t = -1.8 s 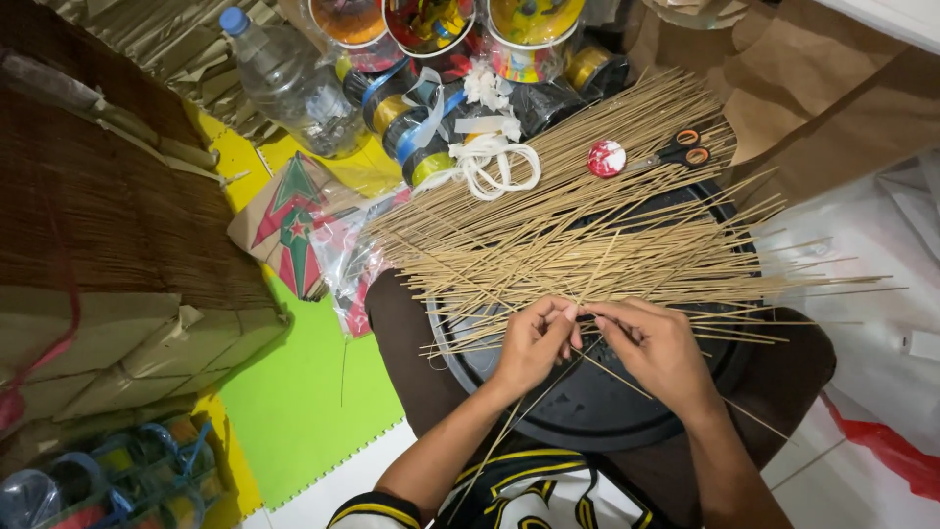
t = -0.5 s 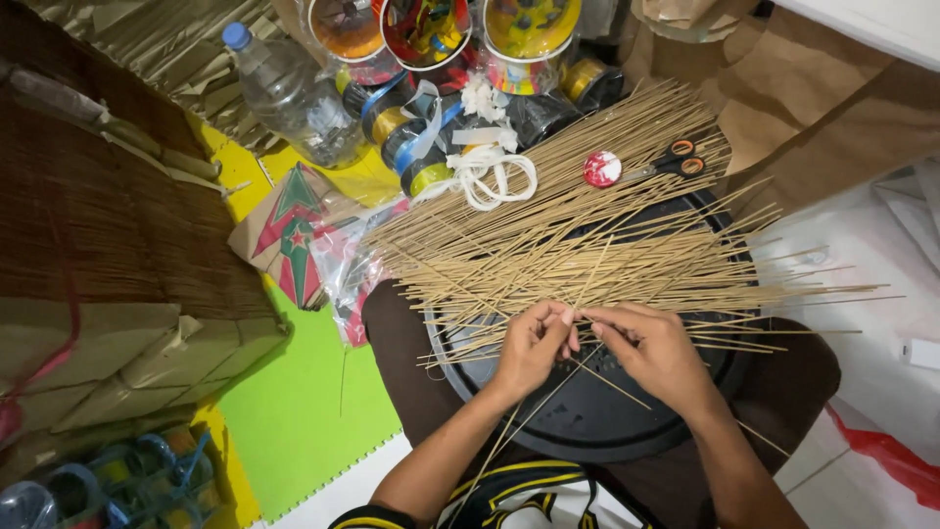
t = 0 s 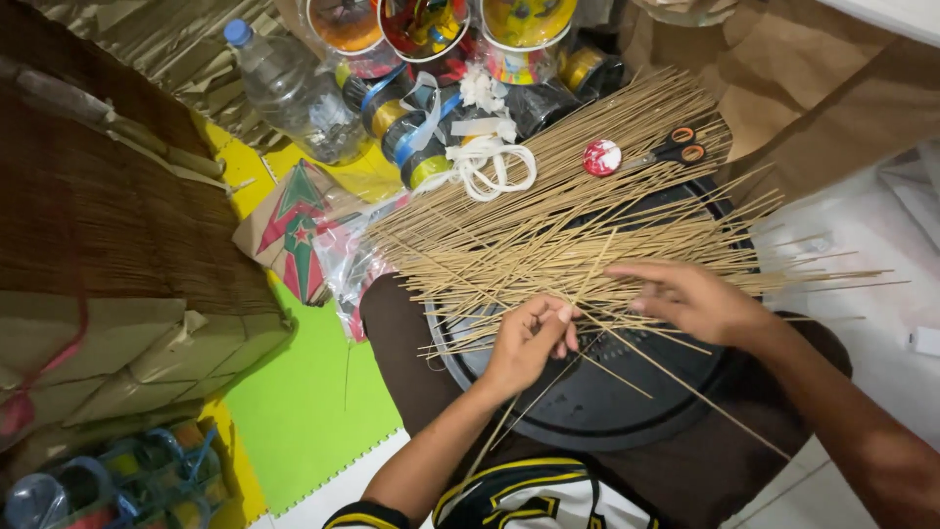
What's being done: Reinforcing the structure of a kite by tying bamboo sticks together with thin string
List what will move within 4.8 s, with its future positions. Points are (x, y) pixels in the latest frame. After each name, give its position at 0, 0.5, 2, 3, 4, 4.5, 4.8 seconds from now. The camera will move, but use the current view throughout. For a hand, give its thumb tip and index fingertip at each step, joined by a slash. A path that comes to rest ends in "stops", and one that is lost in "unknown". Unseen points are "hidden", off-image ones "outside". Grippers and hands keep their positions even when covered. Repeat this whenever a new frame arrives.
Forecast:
crossed bamboo stick kite frame: (574, 307) (584, 312) (590, 320) (566, 288) stops
left hand: (566, 310)/(579, 312) (572, 314)/(585, 316) (578, 323)/(592, 325) (556, 290)/(571, 292) (551, 284)/(565, 282) stops
right hand: (643, 312)/(615, 279) (609, 309)/(595, 309) (616, 265)/(604, 263) (581, 298)/(573, 290) (584, 291)/(573, 280) stops

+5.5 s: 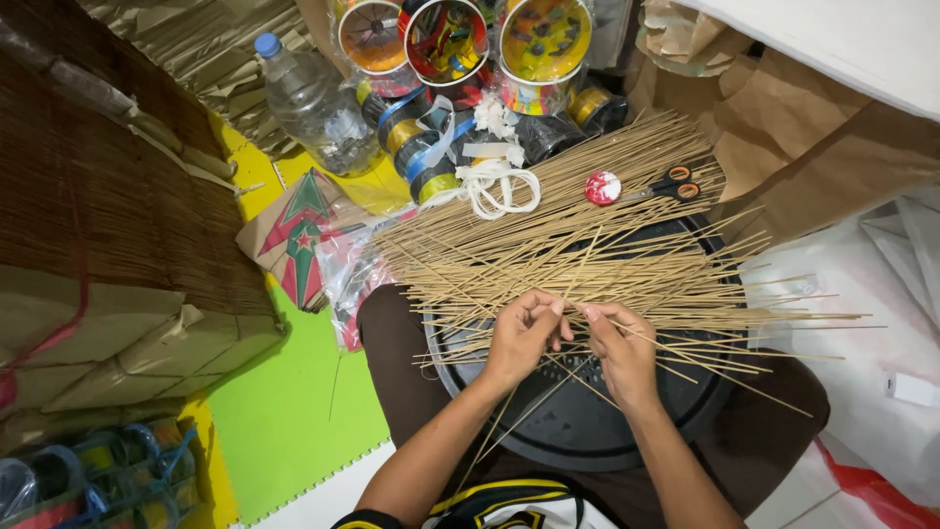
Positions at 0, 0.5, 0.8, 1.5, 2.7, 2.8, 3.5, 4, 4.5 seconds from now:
crossed bamboo stick kite frame: (566, 303) (566, 302) (564, 297) (550, 287) (586, 339) (584, 338) (575, 328) (561, 308) (537, 281)
left hand: (558, 304)/(570, 304) (561, 302)/(571, 304) (560, 298)/(567, 301) (546, 287)/(554, 292) (580, 346)/(587, 349) (578, 342)/(585, 348) (569, 333)/(578, 337) (556, 314)/(564, 315) (535, 290)/(541, 288)
right hand: (591, 311)/(579, 304) (590, 310)/(579, 303) (585, 319)/(571, 308) (581, 339)/(566, 331) (604, 271)/(592, 270) (598, 277)/(586, 278) (602, 307)/(590, 301) (582, 322)/(570, 318) (565, 369)/(550, 353)

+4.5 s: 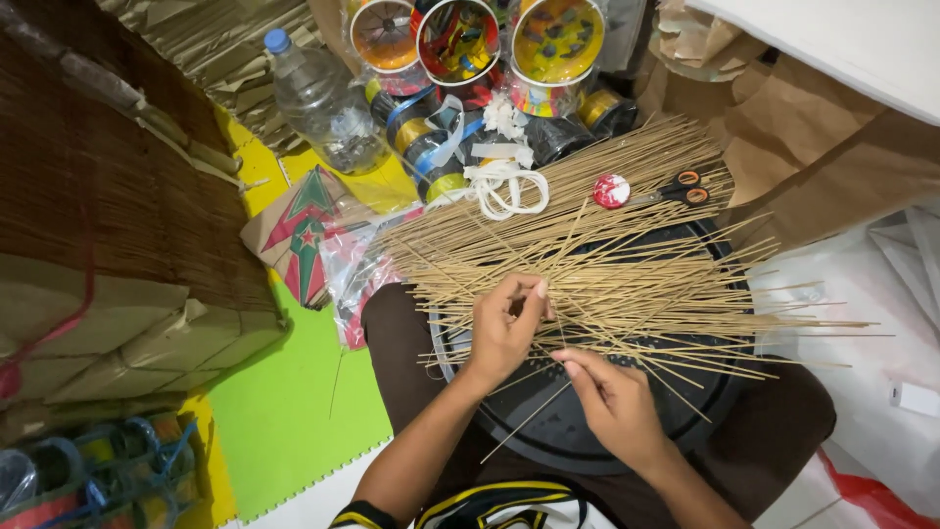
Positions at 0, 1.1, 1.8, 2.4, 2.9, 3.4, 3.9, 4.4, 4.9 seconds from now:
crossed bamboo stick kite frame: (546, 282) (513, 237) (518, 269) (579, 332) (570, 300) stops
left hand: (544, 291)/(551, 289) (510, 242)/(519, 247) (512, 272)/(513, 282) (565, 339)/(573, 347) (557, 306)/(571, 308) stops
right hand: (573, 371)/(557, 355) (699, 362)/(685, 356) (804, 253)/(776, 245) (720, 120)/(708, 121) (642, 198)/(638, 161) (579, 291)/(576, 280) (587, 288)/(580, 279) (577, 302)/(572, 298) (578, 300)/(570, 295)

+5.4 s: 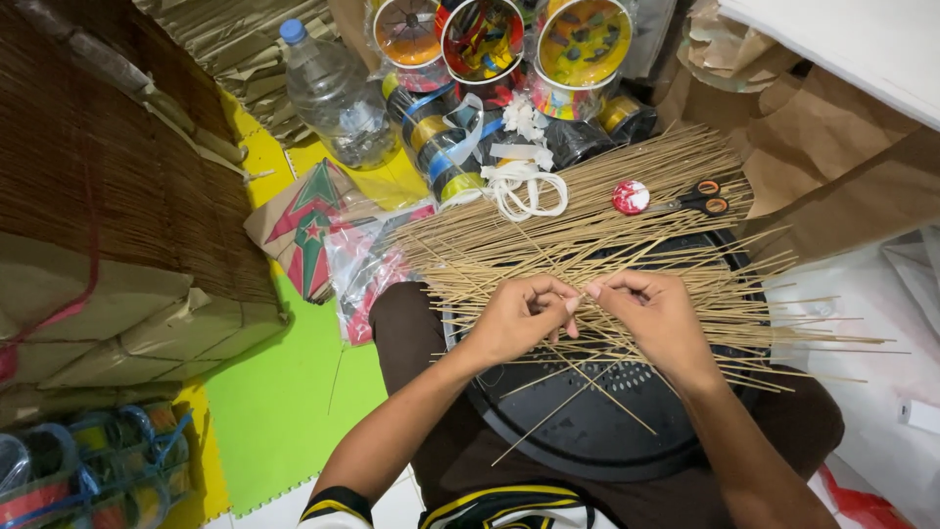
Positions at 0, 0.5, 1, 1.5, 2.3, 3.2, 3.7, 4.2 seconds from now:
crossed bamboo stick kite frame: (582, 297) (584, 294) (585, 295) (585, 297) (586, 295) (495, 204) (507, 220) (550, 288)
left hand: (571, 307)/(581, 299) (575, 302)/(580, 291) (577, 304)/(581, 294) (578, 307)/(582, 294) (579, 303)/(583, 290) (491, 199)/(494, 189) (492, 221)/(502, 219) (524, 289)/(542, 289)
right hand: (590, 296)/(583, 296) (588, 292)/(584, 297) (591, 296)/(588, 299) (593, 296)/(589, 299) (590, 306)/(580, 310) (692, 387)/(673, 393) (897, 263)/(862, 283) (928, 31)/(889, 32)

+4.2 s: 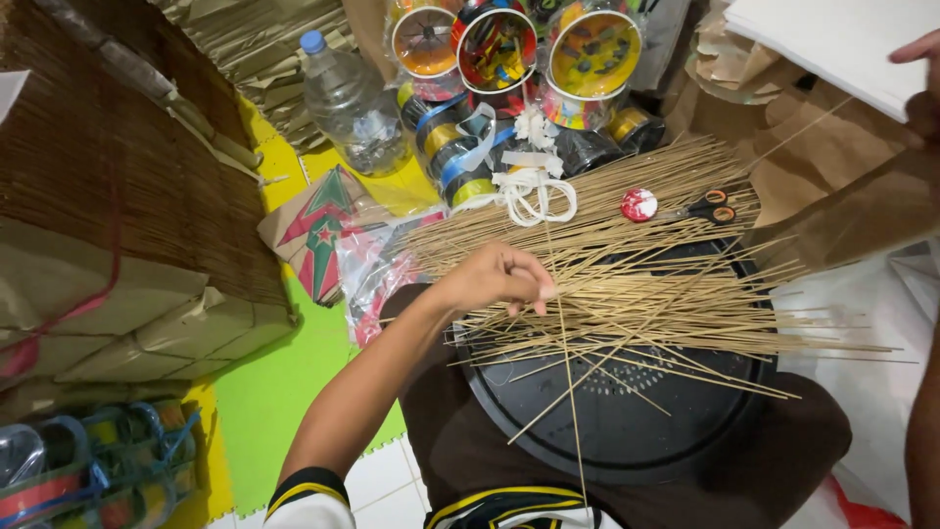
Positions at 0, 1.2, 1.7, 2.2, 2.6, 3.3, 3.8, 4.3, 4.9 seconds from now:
crossed bamboo stick kite frame: (558, 292) (494, 221) (521, 234) (602, 276) (630, 293) (614, 264) (592, 223) (600, 233) (615, 264)
left hand: (533, 292)/(550, 293) (482, 227)/(490, 219) (508, 235)/(515, 230) (587, 276)/(597, 265) (616, 299)/(629, 285) (606, 271)/(612, 260) (581, 230)/(587, 224) (588, 241)/(595, 239) (610, 272)/(613, 261)
right hand: (926, 53)/(889, 54) (889, 326)/(867, 343) unknown

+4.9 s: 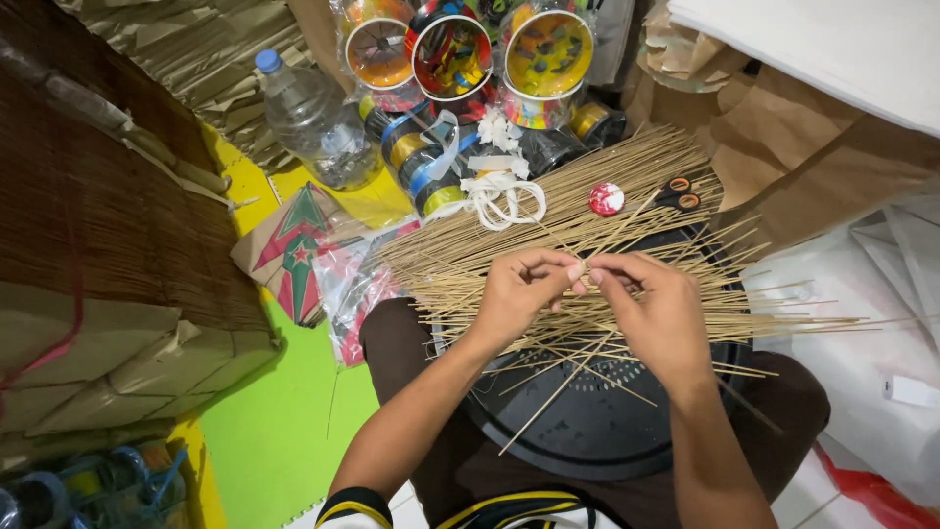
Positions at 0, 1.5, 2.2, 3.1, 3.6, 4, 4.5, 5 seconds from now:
crossed bamboo stick kite frame: (583, 264) (575, 261) (515, 207) (586, 323) (607, 319) (596, 286) (596, 267) (594, 269)
left hand: (579, 272)/(580, 261) (567, 268)/(569, 258) (503, 214)/(508, 208) (571, 325)/(581, 322) (592, 326)/(603, 320) (579, 294)/(589, 284) (579, 276)/(587, 265) (577, 277)/(586, 263)
right hand: (597, 280)/(587, 271) (583, 296)/(566, 288) (733, 367)/(711, 373) (798, 67)/(786, 72) (611, 227)/(606, 225) (614, 270)/(586, 220) (612, 283)/(588, 284) (586, 278)/(629, 209)

